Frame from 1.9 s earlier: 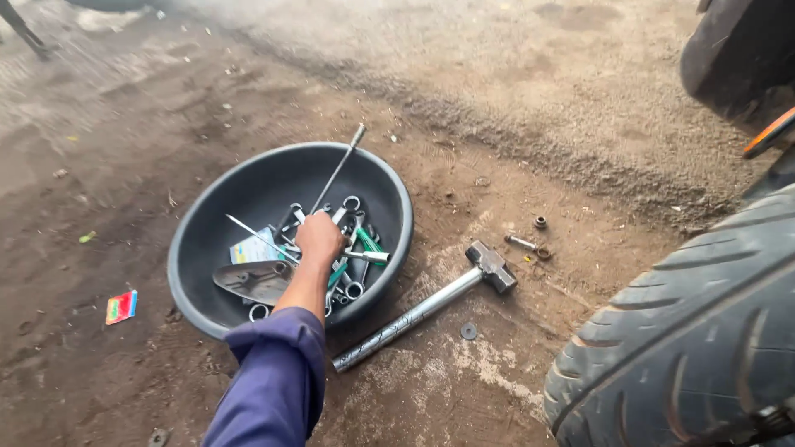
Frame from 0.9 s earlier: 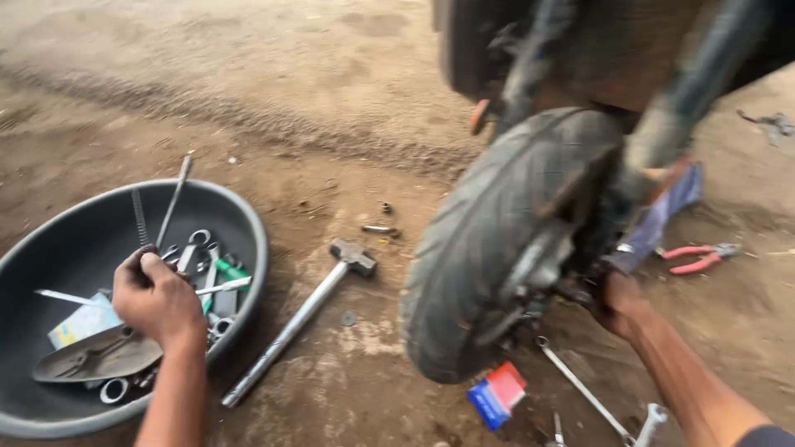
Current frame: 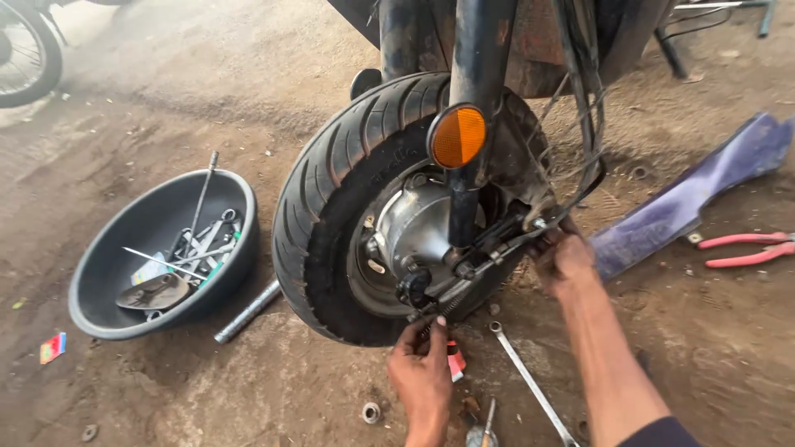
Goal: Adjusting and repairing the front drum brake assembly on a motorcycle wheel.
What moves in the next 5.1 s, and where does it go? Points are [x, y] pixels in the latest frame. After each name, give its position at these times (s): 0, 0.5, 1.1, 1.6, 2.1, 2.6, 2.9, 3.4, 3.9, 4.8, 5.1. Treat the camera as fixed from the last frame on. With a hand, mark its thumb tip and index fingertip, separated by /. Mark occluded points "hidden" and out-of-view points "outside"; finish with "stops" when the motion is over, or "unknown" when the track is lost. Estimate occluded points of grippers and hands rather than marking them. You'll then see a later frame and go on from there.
long thin coil spring: hidden hidden hidden [290, 239] [289, 250] [290, 249] [290, 252] [294, 254] [288, 251] [415, 297] [447, 309]
black brake cable with threaded metal rod end: [537, 233] [544, 223] [558, 239] [578, 231] [563, 229] [548, 230] [544, 225] [562, 226] [555, 223] [530, 239] [530, 240]
left hand: [439, 322]/[440, 324] [409, 337]/[409, 343] [312, 232]/[285, 214] [315, 227]/[285, 213] [316, 233]/[283, 215] [318, 231]/[283, 211] [321, 233]/[283, 214] [315, 236]/[280, 213] [337, 236]/[279, 206] [456, 301]/[451, 290] [460, 297]/[461, 282]
right hand: [550, 237]/[548, 206] [575, 224]/[567, 216] [592, 206]/[591, 187] [626, 207]/[621, 199] [557, 229]/[554, 223] [574, 222]/[572, 218] [570, 216]/[567, 212] [540, 242]/[534, 234] [542, 236]/[542, 227] [525, 244]/[521, 240] [521, 249]/[516, 239]

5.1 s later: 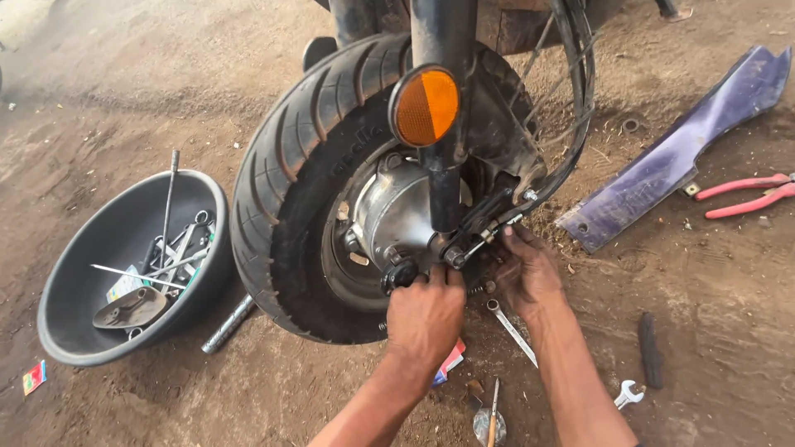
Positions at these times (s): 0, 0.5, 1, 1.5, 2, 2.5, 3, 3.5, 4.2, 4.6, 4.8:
left hand: [443, 293]/[442, 275] [446, 292]/[447, 277] [445, 298]/[444, 282] [440, 297]/[445, 272] [441, 312]/[440, 287] [441, 310]/[439, 287] [437, 302]/[436, 289] [438, 297]/[433, 278] [448, 304]/[444, 300] stops
right hand: [505, 231]/[498, 220] [510, 225]/[511, 215] [529, 213]/[525, 210] [538, 204]/[533, 200] [519, 226]/[514, 222] [514, 229]/[508, 225] [510, 228]/[504, 224] [507, 227]/[495, 230] [510, 228]/[502, 226] [510, 228]/[501, 224] [501, 241]/[495, 231]

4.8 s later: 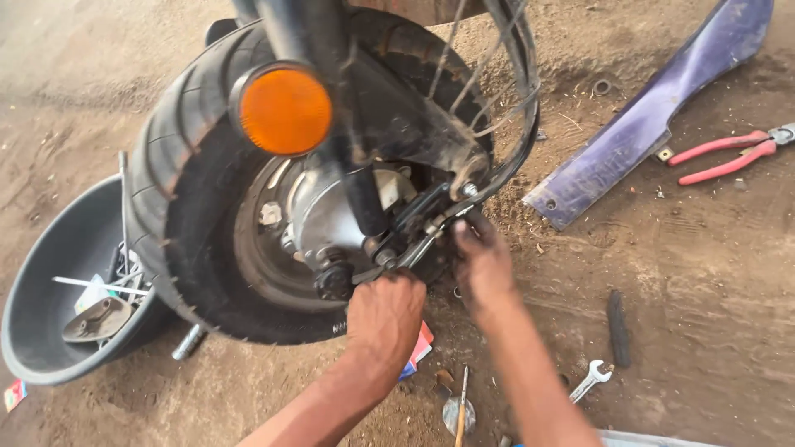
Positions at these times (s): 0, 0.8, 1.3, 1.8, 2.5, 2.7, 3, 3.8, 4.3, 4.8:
long thin coil spring: [383, 309] [375, 315] [370, 311] [376, 310] [359, 321] [361, 326] [362, 323] [358, 323] [364, 319] [375, 315]
left hand: [397, 300]/[397, 302] [401, 301]/[400, 305] [395, 302]/[394, 301] [399, 301]/[394, 287] [384, 311]/[384, 295] [384, 314]/[384, 295] [385, 313]/[385, 300] [388, 300]/[383, 295] [384, 307]/[382, 296] [386, 307]/[384, 292]
right hand: [450, 230]/[445, 218] [418, 258]/[413, 254] [536, 154]/[527, 147] [529, 158]/[530, 156] [478, 213]/[473, 210] [469, 211]/[463, 208] [471, 216]/[467, 205] [464, 209]/[464, 200] [447, 223]/[447, 201] [448, 224]/[447, 198]

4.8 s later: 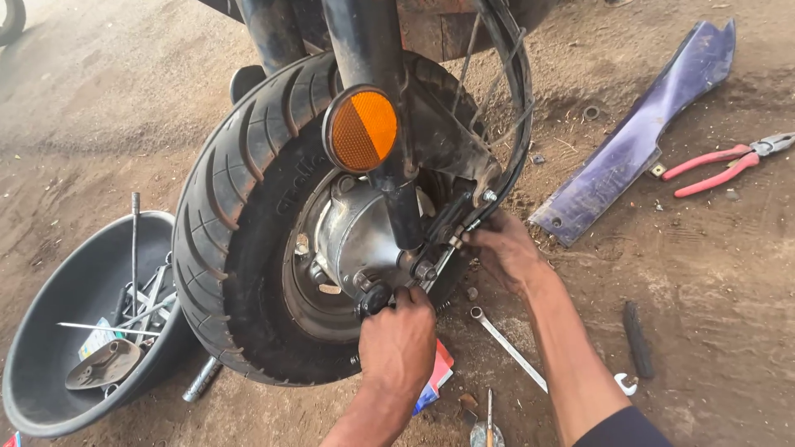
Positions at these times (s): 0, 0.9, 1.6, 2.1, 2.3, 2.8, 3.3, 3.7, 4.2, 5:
long thin coil spring: [400, 330] [390, 345] [417, 335] [400, 365] [395, 374] [399, 375] [403, 375] [411, 314] [413, 305] [416, 292]
left hand: [411, 322]/[408, 307] [410, 333]/[408, 321] [426, 336]/[421, 330] [416, 347]/[412, 340] [401, 361]/[412, 359] [411, 355]/[415, 350] [419, 355]/[429, 359] [437, 315]/[433, 308] [459, 303]/[440, 273] [400, 345]/[407, 346]
right hand: [466, 239]/[463, 215] [462, 256]/[455, 251] [439, 283]/[439, 282] [435, 286]/[429, 283] [434, 284]/[428, 282] [433, 288]/[426, 288] [434, 289]/[428, 289] [447, 316]/[433, 313] [446, 303]/[435, 291] [431, 276]/[420, 270]

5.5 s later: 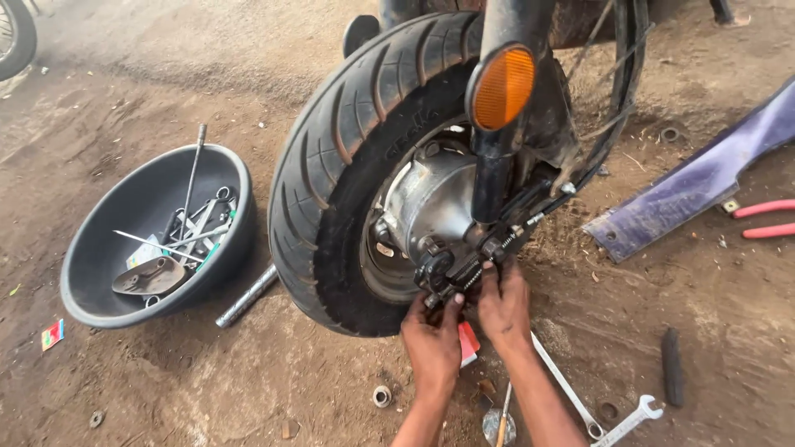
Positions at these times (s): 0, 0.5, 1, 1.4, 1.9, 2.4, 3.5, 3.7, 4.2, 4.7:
long thin coil spring: [476, 274] [486, 274] [491, 259] [491, 259] [488, 260] [493, 264] [477, 256] stops
left hand: [457, 300]/[450, 288] [458, 301]/[450, 290] [455, 301]/[441, 291] [455, 298]/[441, 291] [455, 293]/[436, 283] [455, 299]/[452, 291] [432, 381]/[427, 361] [452, 398]/[452, 390] [486, 426]/[483, 418] [489, 396]/[498, 391]
right hand: [489, 267]/[486, 260] [499, 263]/[495, 251] [555, 215]/[547, 212] [567, 203]/[561, 199] [485, 266]/[486, 259] [482, 271]/[477, 263] [521, 333]/[524, 311] outside outside [518, 429]/[522, 405]

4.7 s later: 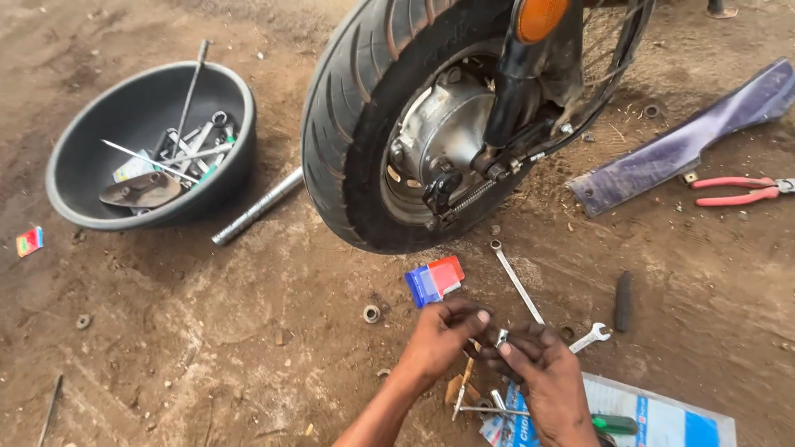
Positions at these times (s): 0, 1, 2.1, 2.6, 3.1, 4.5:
long thin coil spring: [475, 195] [475, 195] [475, 195] [475, 195] [486, 190] [493, 191]
small silver adjuster nut: [501, 338] [460, 234] [458, 231] [454, 233] [451, 232] [460, 228]
left hand: [483, 317]/[491, 316] [454, 236]/[447, 220] [457, 233]/[453, 223] [461, 231]/[453, 218] [451, 234]/[442, 221] [464, 231]/[462, 222]
right hand: [506, 346]/[510, 329] [470, 243]/[466, 231] [460, 236]/[457, 230] [456, 237]/[454, 230] [470, 215]/[466, 208] [480, 200]/[473, 199]

